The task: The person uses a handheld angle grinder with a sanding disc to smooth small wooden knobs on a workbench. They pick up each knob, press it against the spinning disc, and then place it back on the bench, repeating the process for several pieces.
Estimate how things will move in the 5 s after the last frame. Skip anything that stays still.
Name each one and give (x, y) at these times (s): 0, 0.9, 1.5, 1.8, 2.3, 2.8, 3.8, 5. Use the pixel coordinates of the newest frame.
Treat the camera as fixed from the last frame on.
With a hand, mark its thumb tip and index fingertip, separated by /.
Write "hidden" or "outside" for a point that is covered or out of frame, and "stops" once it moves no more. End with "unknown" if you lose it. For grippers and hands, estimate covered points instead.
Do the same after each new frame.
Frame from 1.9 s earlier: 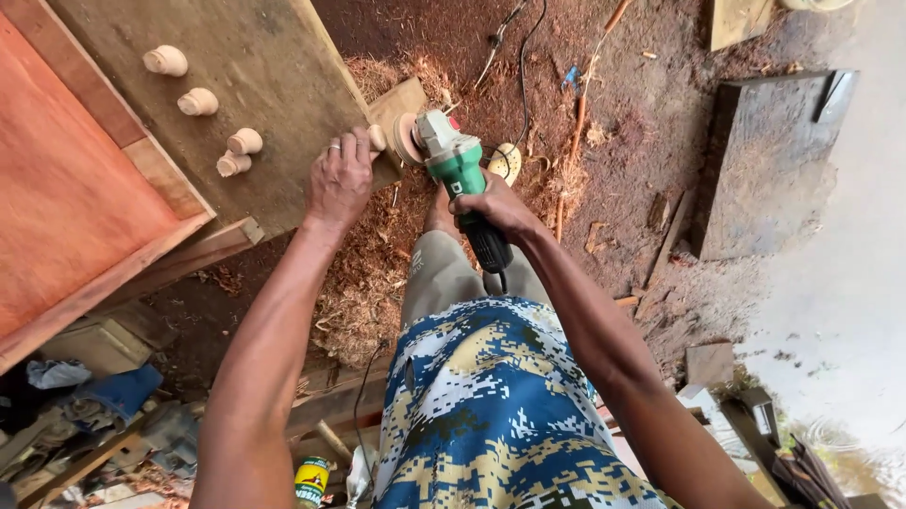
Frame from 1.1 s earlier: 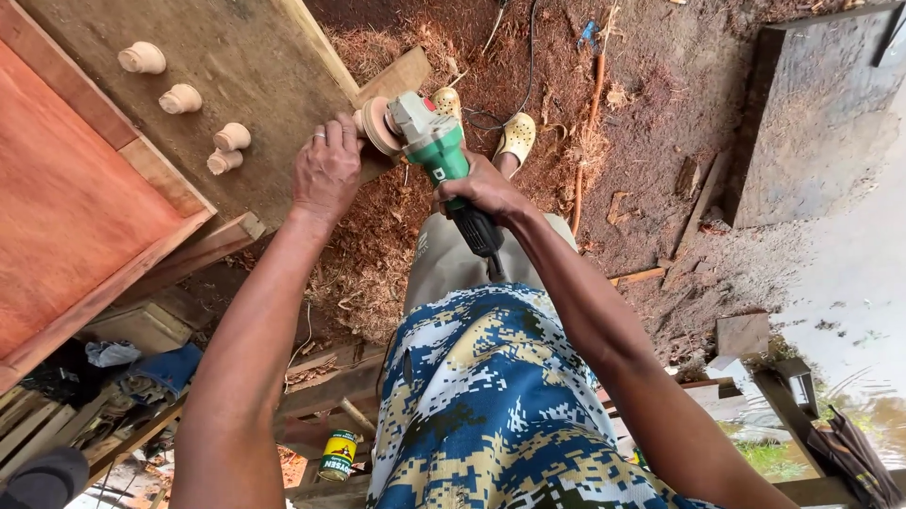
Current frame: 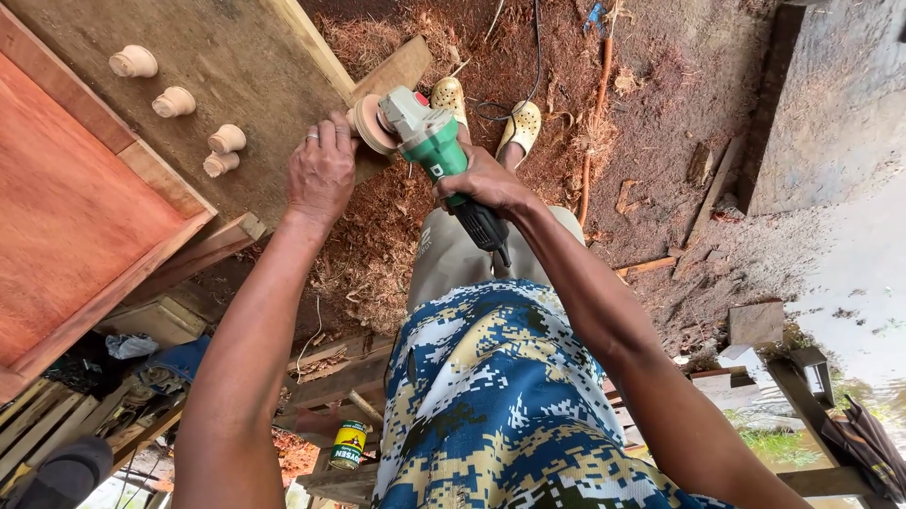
green angle grinder: (442, 156) (440, 153) (462, 145) (462, 148) (446, 153) (442, 145) stops
right hand: (438, 196)/(435, 168) (434, 192)/(431, 164) (453, 158)/(453, 149) (450, 178)/(453, 150) (437, 184)/(438, 155) (435, 175)/(433, 150) (438, 170)/(441, 144) (440, 178)/(439, 156)

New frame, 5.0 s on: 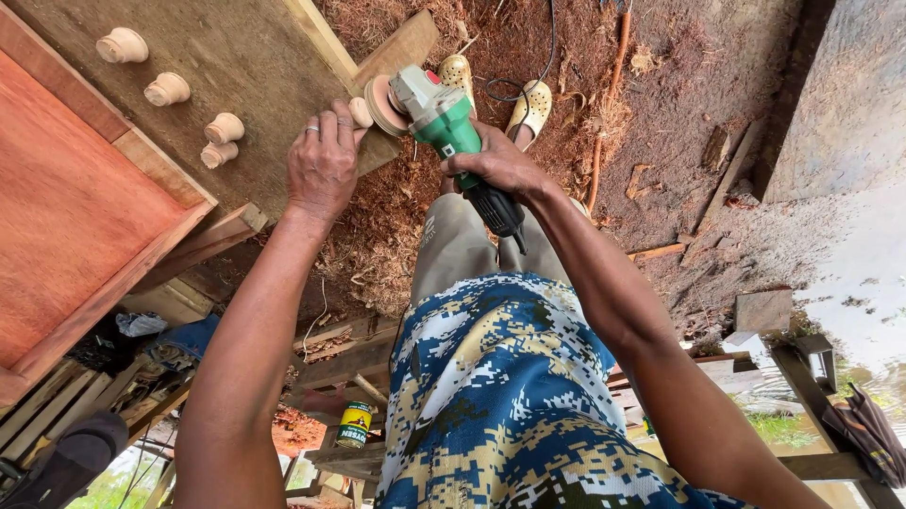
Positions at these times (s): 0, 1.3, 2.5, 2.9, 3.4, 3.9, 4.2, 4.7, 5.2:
green angle grinder: (453, 136) (457, 153) (450, 146) (450, 146) (454, 146) (448, 142) (454, 135) (544, 157) (527, 163)
small wooden knob: (358, 113) (360, 113) (356, 112) (357, 113) (358, 112) (354, 112) (359, 111) (393, 231) (335, 153)
left hand: (364, 130)/(338, 102) (370, 128)/(338, 102) (365, 125)/(338, 101) (368, 126)/(338, 101) (369, 126)/(338, 101) (368, 124)/(338, 100) (363, 120)/(339, 98) (416, 226)/(369, 227) (358, 164)/(345, 129)
right hand: (445, 171)/(444, 147) (444, 182)/(448, 153) (435, 178)/(439, 141) (436, 178)/(438, 137) (440, 176)/(443, 144) (435, 172)/(437, 140) (442, 164)/(443, 139) (520, 184)/(533, 163) (507, 192)/(523, 169)

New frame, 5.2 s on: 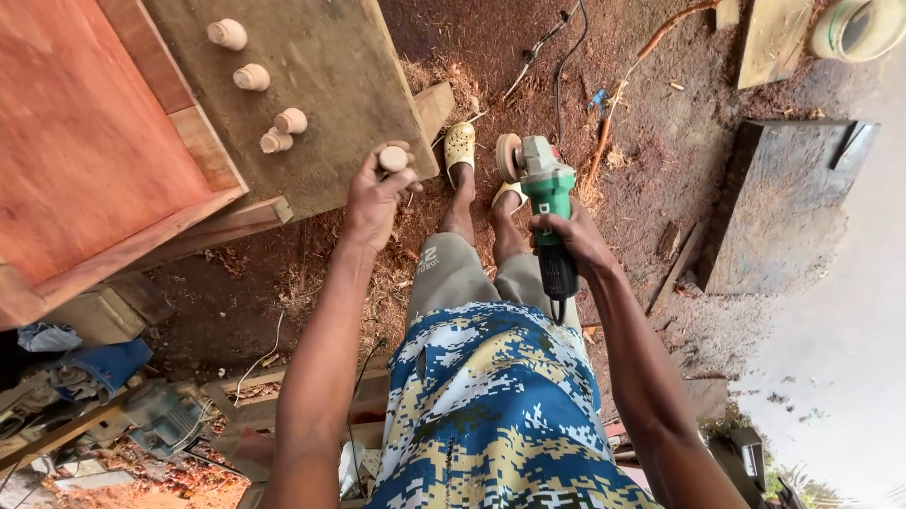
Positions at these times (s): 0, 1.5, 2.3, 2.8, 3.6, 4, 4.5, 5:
green angle grinder: (549, 201) (479, 167) (483, 164) (480, 170) (480, 161) (481, 155) stops
small wooden knob: (392, 160) (403, 121) stops
left hand: (411, 172)/(405, 142) (397, 134)/(392, 108) (396, 132)/(391, 107) (396, 136)/(391, 105) (398, 134)/(392, 103) stops
right hand: (531, 221)/(542, 207) (468, 188)/(470, 168) (474, 185)/(476, 169) (469, 191)/(474, 173) (467, 183)/(468, 163) (470, 176)/(472, 159) (472, 179)/(474, 162) (470, 172)/(471, 153)

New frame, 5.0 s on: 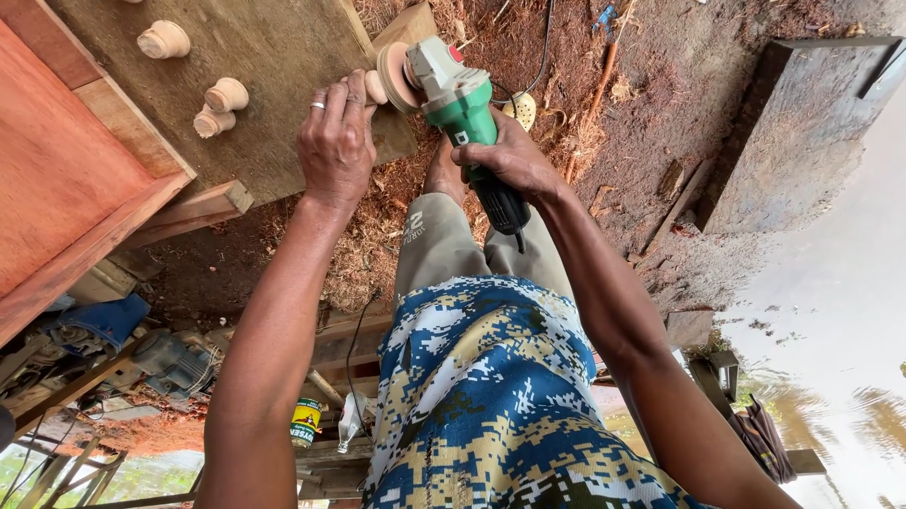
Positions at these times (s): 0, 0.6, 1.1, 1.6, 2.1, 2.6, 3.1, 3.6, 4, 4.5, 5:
green angle grinder: (469, 126) (469, 132) (472, 131) (468, 145) (512, 150) (591, 211) (595, 211) (599, 192) (575, 187) (576, 196) (569, 187)
small wooden knob: (374, 88) (371, 88) (377, 90) (372, 86) (373, 115) (224, 183) outside outside outside outside outside
left hand: (369, 97)/(356, 68) (371, 104)/(356, 69) (366, 100)/(356, 71) (368, 104)/(356, 70) (372, 137)/(358, 107) (232, 200)/(207, 183) outside outside (114, 16)/outside outside outside
right hand: (456, 155)/(456, 125) (452, 162)/(457, 132) (461, 158)/(465, 134) (453, 175)/(457, 146) (483, 186)/(495, 156) (549, 231)/(572, 214) (552, 236)/(579, 203) (555, 218)/(584, 190) (536, 210)/(561, 183) (540, 218)/(563, 191) (532, 212)/(552, 191)

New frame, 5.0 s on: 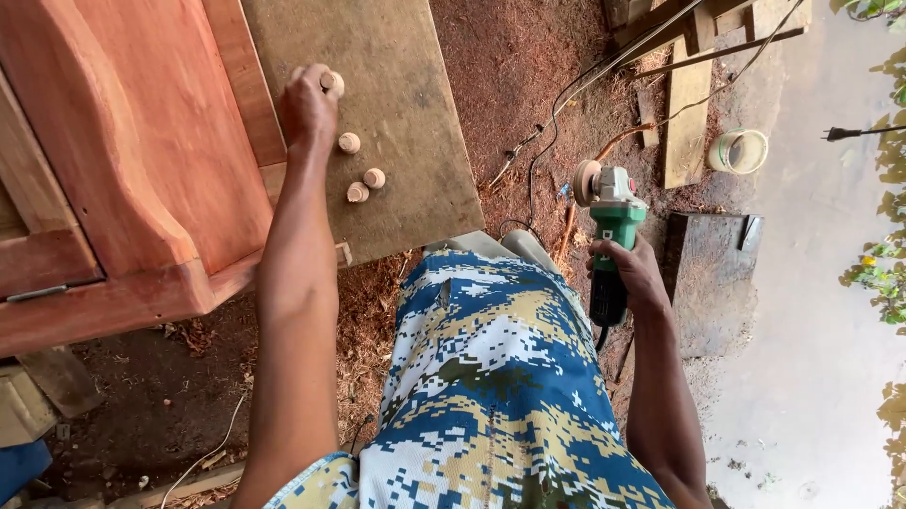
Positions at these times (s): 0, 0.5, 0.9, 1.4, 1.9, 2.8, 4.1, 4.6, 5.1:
green angle grinder: (614, 229) (611, 228) (615, 236) (613, 242) (618, 244) (542, 227) (528, 221) stops
small wooden knob: (348, 143) (347, 132) (374, 127) (338, 131) stops
small wooden knob: (374, 178) (374, 178) (374, 178) (374, 178) (450, 190) (463, 186) stops
left hand: (336, 92)/(330, 80) (359, 126)/(346, 112) (370, 131)/(366, 107) (356, 144)/(316, 100) (451, 209)/(435, 173) (453, 202)/(450, 180) stops
right hand: (593, 244)/(600, 237) (584, 242)/(599, 231) (586, 251)/(599, 241) (596, 260)/(602, 248) (591, 261)/(602, 247) (532, 247)/(529, 234) (524, 241)/(517, 228) (526, 239)/(519, 225) (525, 235)/(520, 222)

